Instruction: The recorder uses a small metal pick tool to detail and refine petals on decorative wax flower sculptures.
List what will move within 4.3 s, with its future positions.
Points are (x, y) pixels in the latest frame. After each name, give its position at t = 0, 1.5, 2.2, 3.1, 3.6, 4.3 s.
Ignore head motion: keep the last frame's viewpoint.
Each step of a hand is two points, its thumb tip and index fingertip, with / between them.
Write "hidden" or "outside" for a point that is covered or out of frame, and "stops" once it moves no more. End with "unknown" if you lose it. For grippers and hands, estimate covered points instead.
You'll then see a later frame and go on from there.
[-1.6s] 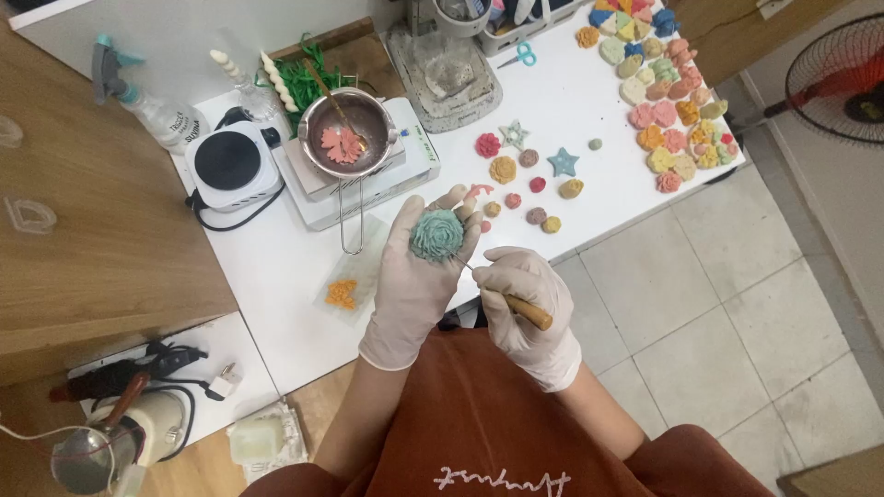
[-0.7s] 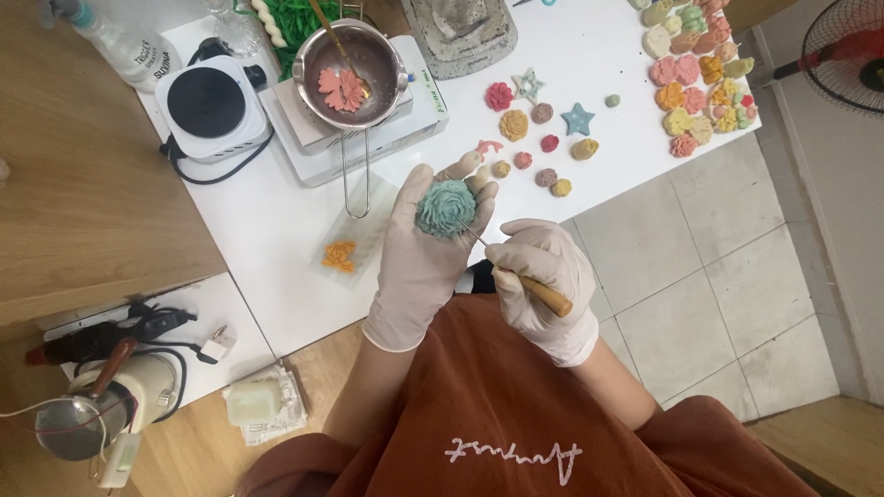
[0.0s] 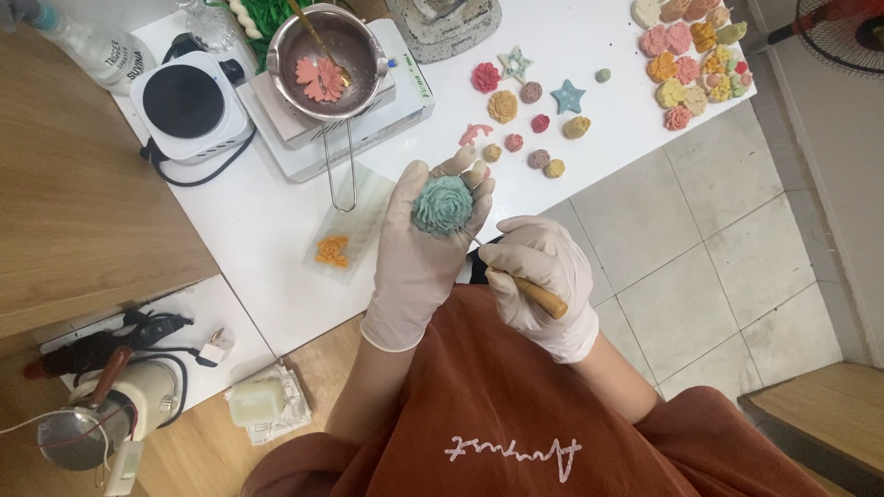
teal wax flower: (442, 204) (410, 213) (410, 215) (413, 218) stops
metal pick with wooden handle: (521, 282) (461, 247) (451, 247) (456, 251) stops
left hand: (417, 167)/(461, 158) (395, 184)/(425, 180) (396, 191)/(418, 185) (399, 195)/(418, 188) (401, 196)/(421, 191) (404, 198)/(425, 195)
right hand: (480, 265)/(487, 257) (449, 251)/(453, 228) (440, 251)/(462, 253) (439, 247)/(462, 250) (439, 250)/(458, 250) (440, 250)/(468, 257)

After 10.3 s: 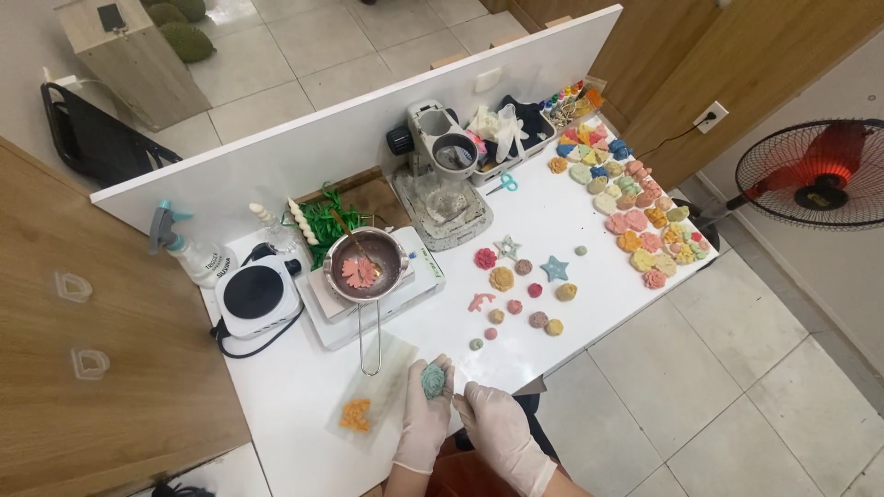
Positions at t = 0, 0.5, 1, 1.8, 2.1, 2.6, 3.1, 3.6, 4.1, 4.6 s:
left hand: (421, 362)/(439, 361) (421, 362)/(439, 362) (421, 365)/(439, 363) (423, 360)/(442, 359) (424, 362)/(442, 359) (424, 364)/(439, 363) (426, 359)/(439, 360) (410, 368)/(421, 365) (419, 363)/(436, 360) (421, 363)/(440, 361)

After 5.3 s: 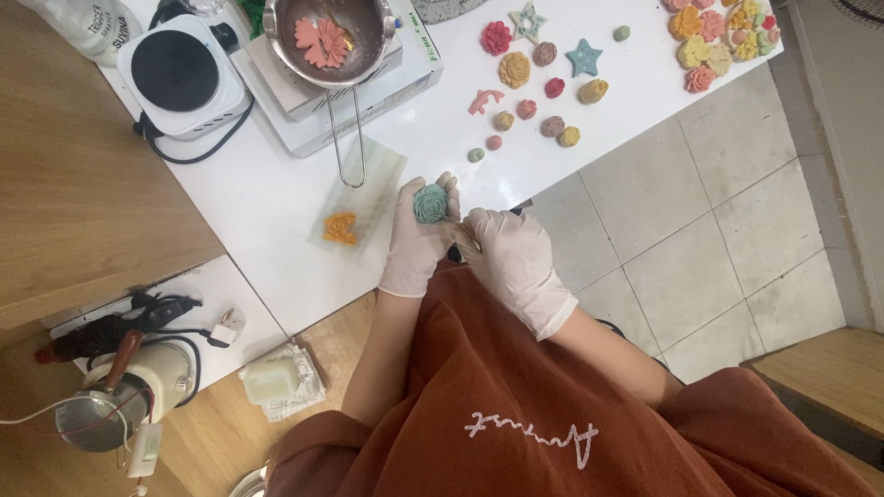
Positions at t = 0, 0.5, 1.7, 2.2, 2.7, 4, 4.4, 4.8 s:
left hand: (421, 180)/(444, 178) (422, 181)/(445, 179) (420, 186)/(429, 182) (418, 189)/(431, 188) (415, 190)/(428, 189) (416, 184)/(427, 182) (406, 181)/(419, 180) (408, 181)/(421, 179)
right hand: (457, 231)/(480, 233) (458, 231)/(481, 233) (465, 232)/(486, 244) (461, 236)/(480, 243) (458, 236)/(479, 246) (458, 247)/(471, 205) (466, 238)/(486, 250) (466, 238)/(484, 247)

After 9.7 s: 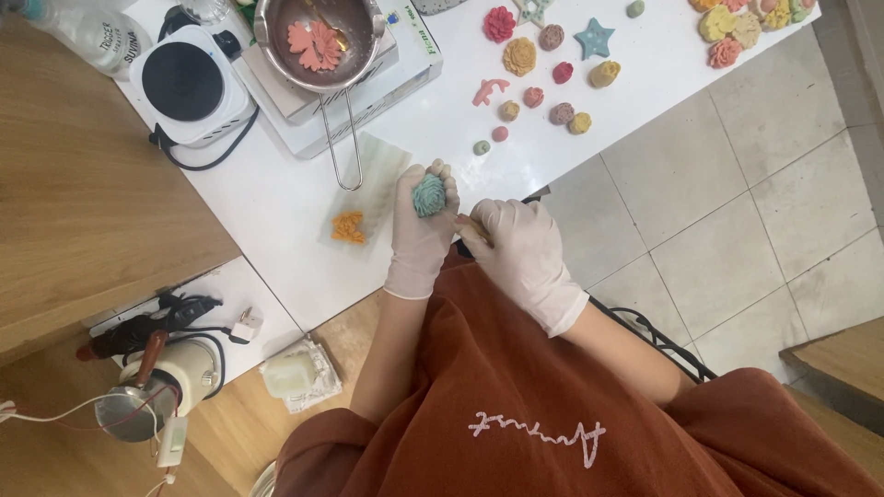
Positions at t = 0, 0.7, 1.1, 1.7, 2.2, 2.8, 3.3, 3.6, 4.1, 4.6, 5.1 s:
teal wax flower: (428, 196) (428, 198) (425, 200) (419, 193) (423, 194) (424, 193) (407, 184) stops
metal pick with wooden handle: (472, 226) (470, 227) (465, 220) (471, 216) (467, 219) (470, 219) (477, 215) (477, 216) (485, 215) (475, 207) (490, 211)
right hand: (459, 227)/(486, 234) (458, 228)/(482, 235) (453, 220)/(477, 225) (460, 216)/(484, 220) (455, 220)/(480, 225) (455, 219)/(480, 223) (463, 217)/(484, 221) (468, 218)/(478, 216) (481, 218)/(489, 218) (474, 205)/(486, 214) (484, 211)/(495, 210)

